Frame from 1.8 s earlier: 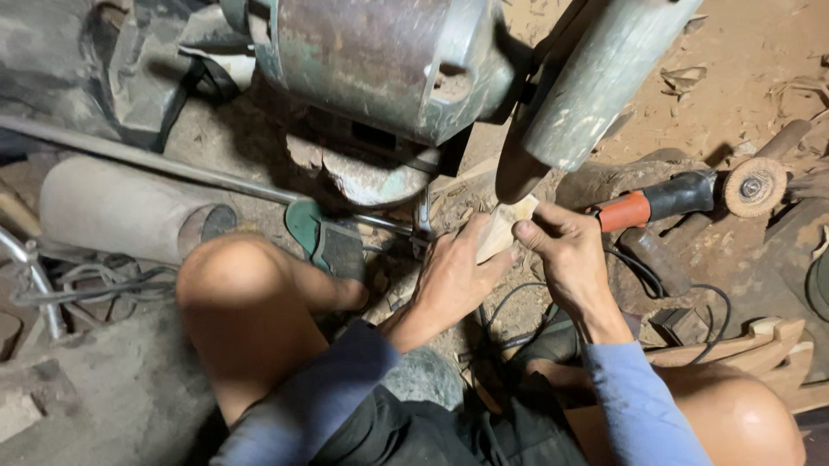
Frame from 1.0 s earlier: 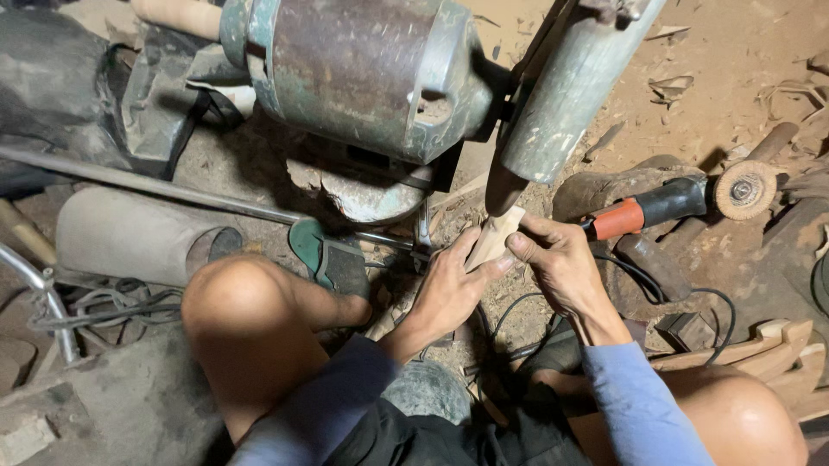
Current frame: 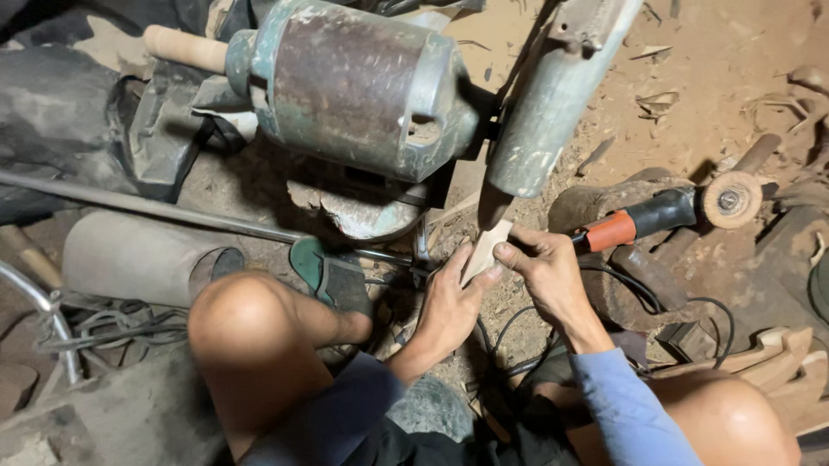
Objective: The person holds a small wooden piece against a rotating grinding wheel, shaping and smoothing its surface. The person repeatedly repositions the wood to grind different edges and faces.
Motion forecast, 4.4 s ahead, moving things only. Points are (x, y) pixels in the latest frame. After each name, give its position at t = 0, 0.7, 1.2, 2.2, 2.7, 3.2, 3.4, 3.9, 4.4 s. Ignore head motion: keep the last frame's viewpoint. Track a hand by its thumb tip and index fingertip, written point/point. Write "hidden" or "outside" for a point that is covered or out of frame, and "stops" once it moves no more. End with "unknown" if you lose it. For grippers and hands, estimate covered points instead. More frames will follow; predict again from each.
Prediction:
small curved wooden handle piece: (484, 255) (488, 262) (491, 270) (486, 274) (481, 271) (480, 266) (478, 269) (483, 256) (483, 255)
left hand: (498, 269)/(480, 249) (490, 259)/(498, 252) (487, 254)/(496, 260) (484, 255)/(494, 251) (483, 260)/(494, 247) (492, 266)/(480, 239) (491, 266)/(489, 246) (499, 273)/(481, 245) (498, 270)/(490, 242)

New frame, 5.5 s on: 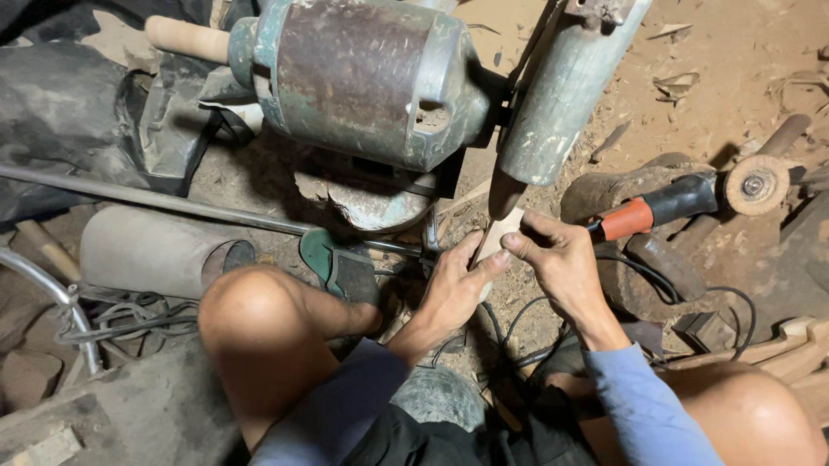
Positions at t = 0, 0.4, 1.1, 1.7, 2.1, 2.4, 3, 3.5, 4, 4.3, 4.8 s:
small curved wooden handle piece: (496, 247) (494, 257) (498, 254) (494, 252) (500, 263) (496, 266) (494, 268) (490, 256) (486, 263) (494, 245) (495, 266)
left hand: (508, 254)/(505, 240) (501, 250)/(510, 240) (508, 270)/(500, 242) (500, 255)/(482, 232) (495, 246)/(509, 237) (497, 252)/(503, 233) (487, 245)/(500, 238) (501, 251)/(497, 235) (498, 245)/(503, 230) (502, 260)/(496, 234) (503, 264)/(510, 241)

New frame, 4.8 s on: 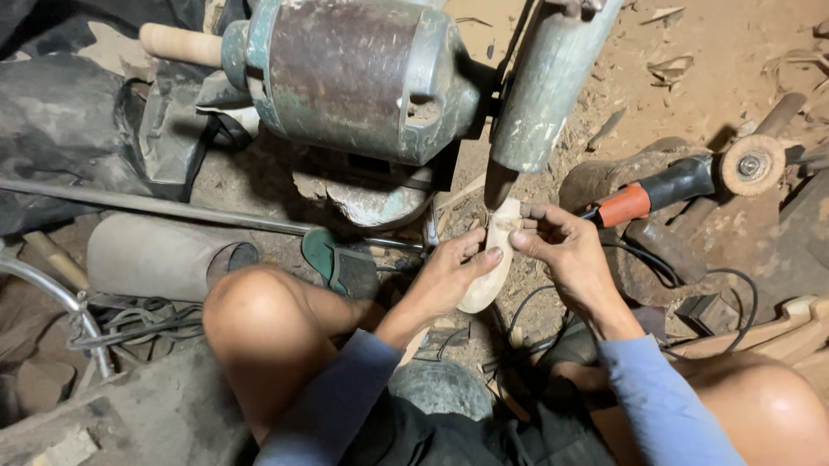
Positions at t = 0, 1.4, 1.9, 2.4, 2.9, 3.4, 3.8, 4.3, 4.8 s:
small curved wooden handle piece: (492, 259) (497, 237) (491, 246) (495, 261) (498, 243) (496, 257) (492, 264) (505, 252) (495, 245)
left hand: (500, 256)/(506, 234) (509, 252)/(480, 229) (494, 244)/(503, 230) (480, 234)/(508, 248) (508, 258)/(492, 235) (490, 238)/(503, 233) (479, 234)/(508, 238) (514, 268)/(497, 242) (507, 251)/(500, 241)
right hand: (517, 240)/(516, 212) (509, 234)/(513, 204) (504, 233)/(505, 205) (500, 229)/(511, 211) (515, 244)/(514, 212) (511, 234)/(512, 210) (501, 233)/(512, 215) (530, 256)/(526, 225) (516, 234)/(515, 210)

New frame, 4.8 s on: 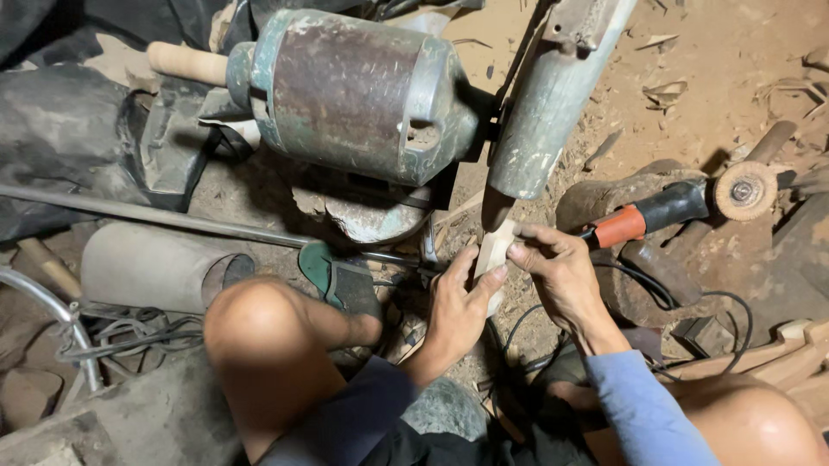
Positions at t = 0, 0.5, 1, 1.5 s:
left hand: (502, 269)/(496, 259) (482, 253)/(502, 252) (480, 245)/(498, 247) (492, 262)/(491, 247)

